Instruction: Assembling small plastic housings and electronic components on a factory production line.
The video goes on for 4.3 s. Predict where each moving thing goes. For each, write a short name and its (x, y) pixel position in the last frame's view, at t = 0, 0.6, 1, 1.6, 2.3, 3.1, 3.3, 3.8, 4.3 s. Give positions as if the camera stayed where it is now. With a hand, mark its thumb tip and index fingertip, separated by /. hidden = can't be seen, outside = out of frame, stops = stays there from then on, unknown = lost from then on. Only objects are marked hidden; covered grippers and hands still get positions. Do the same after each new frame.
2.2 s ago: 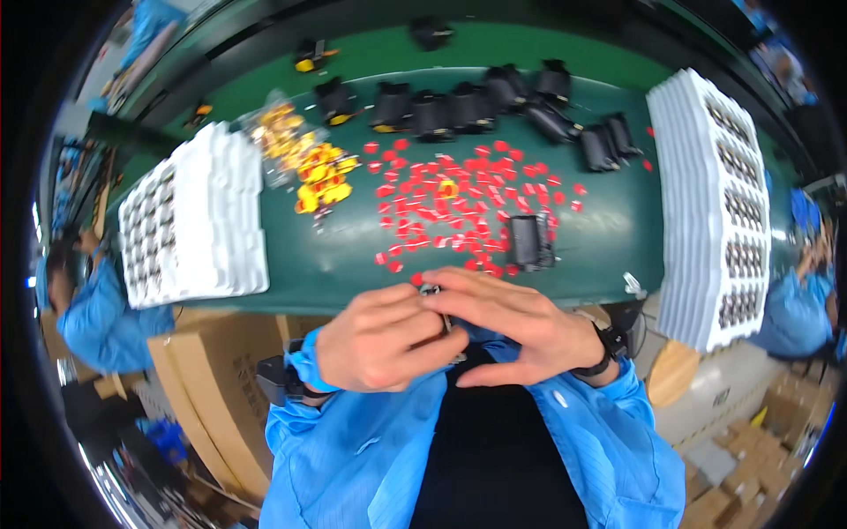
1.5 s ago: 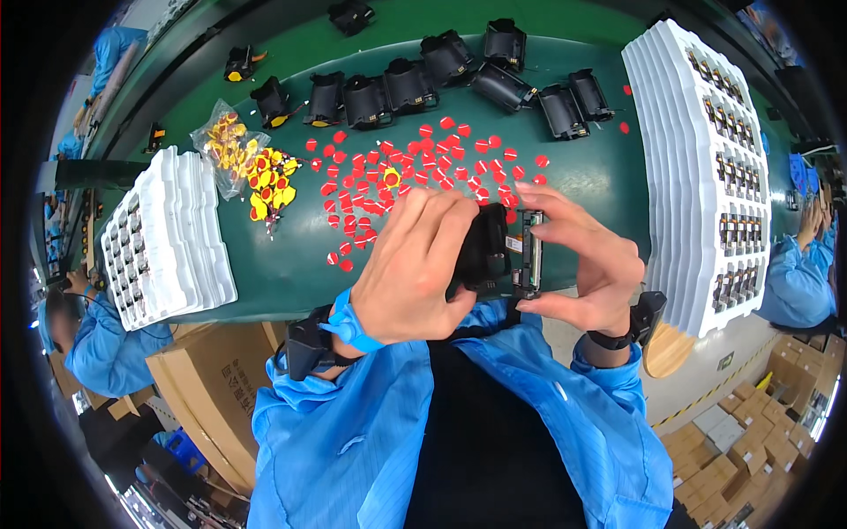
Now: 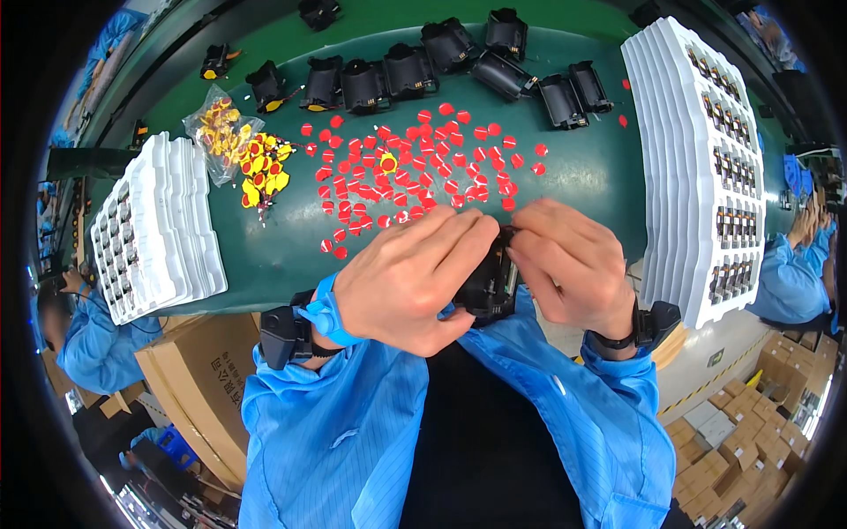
black plastic housing: (487, 280) (483, 255) (476, 231) (470, 248) (464, 256) (497, 24) outside outside outside
metal printer mechanism: (510, 271) (504, 250) (508, 232) (499, 243) (496, 251) (536, 28) hidden hidden hidden
left hand: (454, 307)/(488, 228) (453, 291)/(480, 212) (470, 255)/(466, 182) (466, 240)/(460, 205) (468, 247)/(461, 216) (350, 256)/(317, 219) (302, 283)/(294, 277) (251, 197)/(238, 195) (236, 221)/(226, 225)
right hand: (515, 259)/(523, 236) (502, 243)/(525, 251) (511, 223)/(511, 230) (497, 239)/(501, 231) (499, 246)/(503, 255) (529, 24)/(553, 46) outside (538, 9)/(537, 21) (509, 189)/(505, 191)

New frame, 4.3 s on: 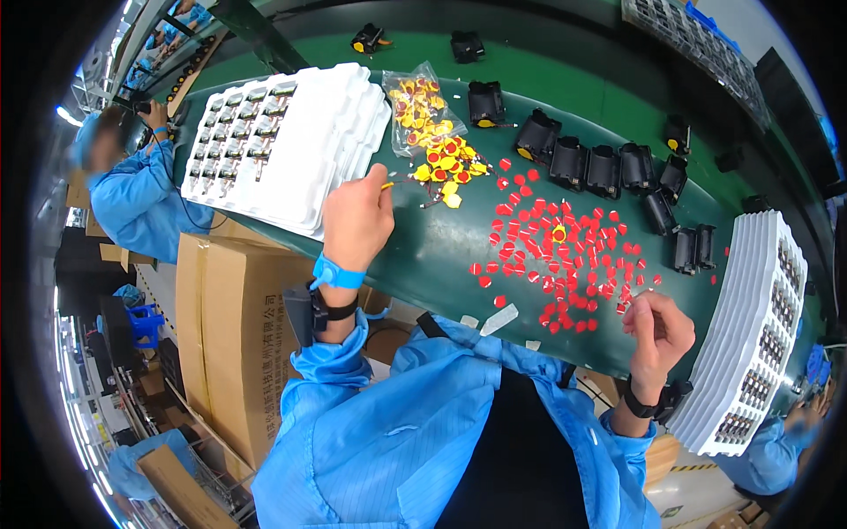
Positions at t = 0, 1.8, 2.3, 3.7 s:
black plastic housing: (467, 46) (467, 46) (422, 42) (600, 272)
yellow disc with wire: (386, 186) (649, 296) (632, 318) (610, 297)
left hand: (394, 194)/(384, 191) (505, 204)/(491, 198) (422, 53)/(423, 45) (609, 313)/(605, 290)
right hand: (638, 300)/(634, 300) (660, 304)/(645, 315) (640, 325)/(628, 324) (618, 300)/(624, 302)

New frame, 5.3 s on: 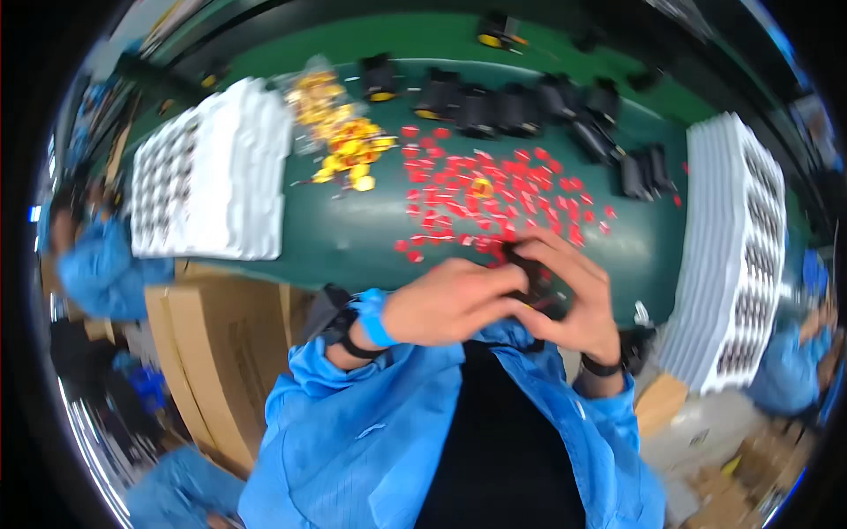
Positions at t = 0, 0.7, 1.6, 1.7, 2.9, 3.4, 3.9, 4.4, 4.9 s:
black plastic housing: (536, 280) (581, 275) (581, 275) (581, 275) (580, 292) (577, 291) (573, 287) (567, 286) (532, 287)
metal printer mechanism: hidden hidden (513, 323) (531, 321) (629, 307) (598, 294) (591, 297) (578, 311) hidden
left hand: (516, 315)/(519, 290) (206, 175)/(212, 156) (483, 318)/(509, 319) (495, 313)/(518, 310) (552, 310)/(594, 255) (548, 316)/(594, 253) (550, 313)/(592, 251) (556, 313)/(586, 247) (531, 263)/(547, 241)
right hand: (523, 303)/(529, 246) (609, 320)/(631, 271) (493, 353)/(503, 273) (517, 348)/(530, 279) (614, 344)/(646, 300) (590, 331)/(609, 287) (582, 334)/(602, 293) (570, 339)/(587, 277) (551, 285)/(559, 291)

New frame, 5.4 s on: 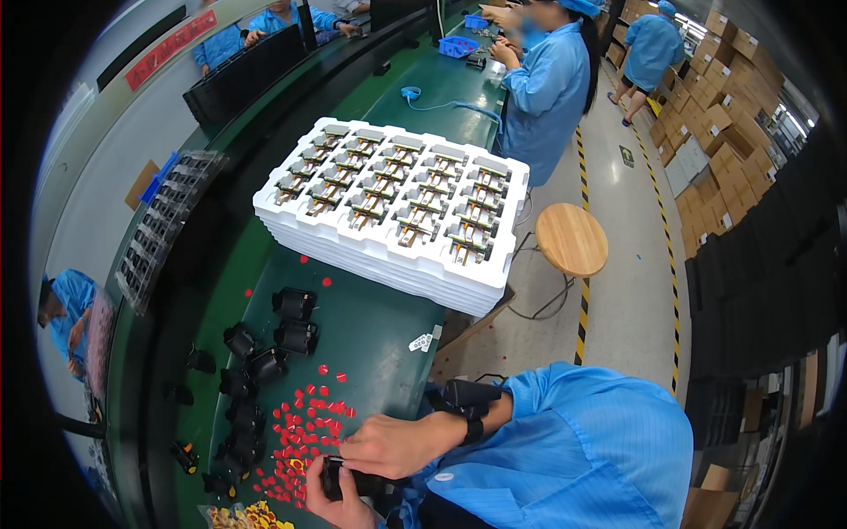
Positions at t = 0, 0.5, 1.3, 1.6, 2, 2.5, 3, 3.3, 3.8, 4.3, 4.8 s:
black plastic housing: (349, 479) (357, 490) (217, 306) (180, 413) stops
yellow disc with wire: hidden hidden (224, 318) (186, 424) stops
yellow disc with wire: hidden hidden hidden hidden hidden (278, 524) (321, 468) (326, 467) (330, 385) (359, 407) (290, 445)
black plastic housing: (179, 394) (179, 394) (179, 394) (179, 394) (179, 394) (179, 394) (179, 394) (179, 394) (179, 394) (181, 444) (314, 457)
left hand: (344, 466)/(327, 456) (343, 472)/(329, 463) outside outside (273, 522)/(264, 520) (277, 527)/(273, 525) (326, 480)/(328, 474) (334, 477)/(335, 474) (290, 493)/(294, 505) (172, 434)/(178, 449) (316, 473)/(305, 465)
right hand: (354, 470)/(366, 457) (356, 479)/(361, 466) (239, 260)/(245, 247) (205, 290)/(213, 283) (319, 428)/(315, 426) (326, 479)/(309, 477) (322, 459)/(332, 466) (327, 462)/(334, 474) (332, 375)/(341, 388) (362, 400)/(363, 406) (293, 440)/(294, 446)

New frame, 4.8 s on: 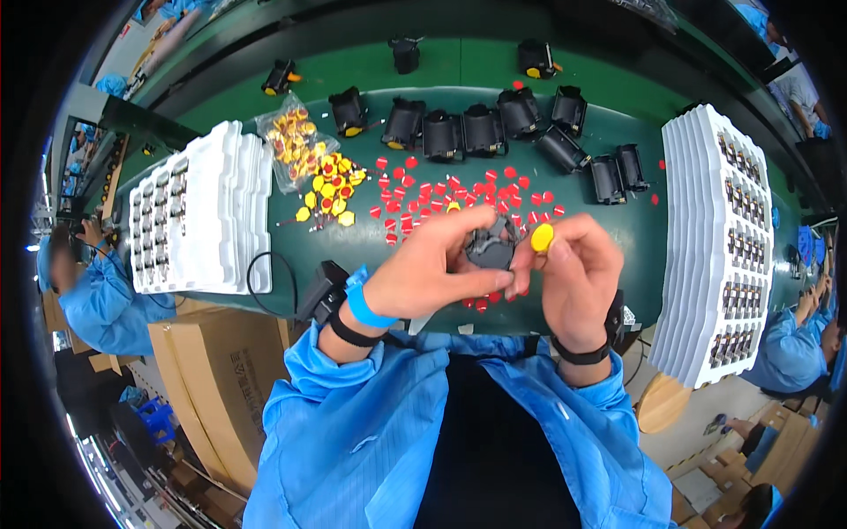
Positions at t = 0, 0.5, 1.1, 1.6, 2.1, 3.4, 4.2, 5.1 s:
yellow disc with wire: (543, 238) (497, 277) (512, 282) hidden hidden hidden hidden hidden
black plastic housing: (491, 246) (491, 259) (500, 263) (500, 269) (549, 287) (547, 276) (526, 305) (519, 303)
metal printer mechanism: hidden hidden hidden hidden hidden (541, 329) (559, 306) (542, 301)
left hand: (509, 278)/(507, 255) (489, 295)/(492, 268) (500, 285)/(503, 278) (511, 314)/(503, 296) (180, 222)/(181, 212) (502, 356)/(534, 337) (502, 329)/(533, 269) (511, 327)/(532, 257)
right hand: (557, 244)/(541, 242) (515, 284)/(523, 283) (501, 296)/(512, 225) (512, 305)/(528, 264) (555, 313)/(552, 286) (540, 363)/(556, 303) (556, 341)/(574, 303) (547, 341)/(551, 305)

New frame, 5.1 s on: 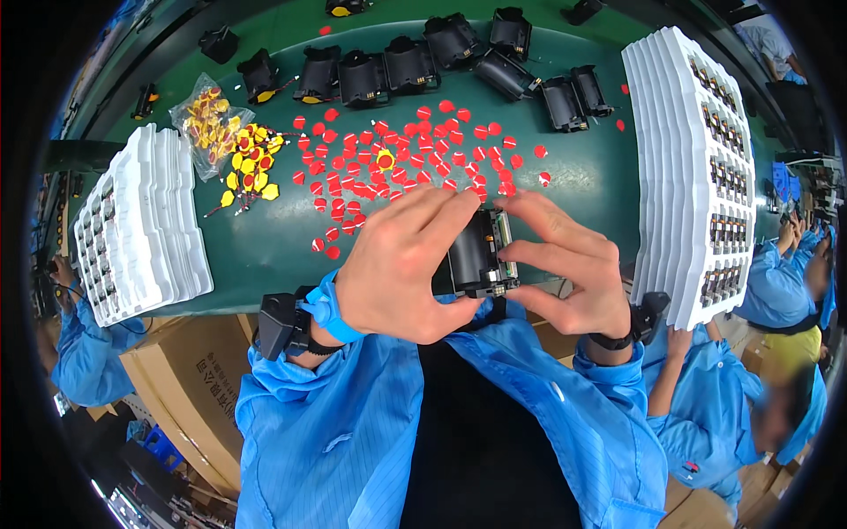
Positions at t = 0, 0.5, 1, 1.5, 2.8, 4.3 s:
black plastic housing: (472, 254) (464, 256) (475, 257) (458, 259) (433, 250) outside
metal printer mechanism: (502, 249) (485, 246) (502, 248) (491, 255) (467, 235) hidden
left hand: (468, 283)/(481, 196) (462, 284)/(457, 203) (472, 289)/(474, 208) (462, 252)/(462, 216) (446, 245)/(447, 207) (262, 232)/(255, 211)
right hand: (514, 294)/(513, 252) (479, 346)/(473, 229) (500, 248)/(503, 239) (490, 261)/(493, 244) (465, 245)/(477, 249) (452, 262)/(447, 258)

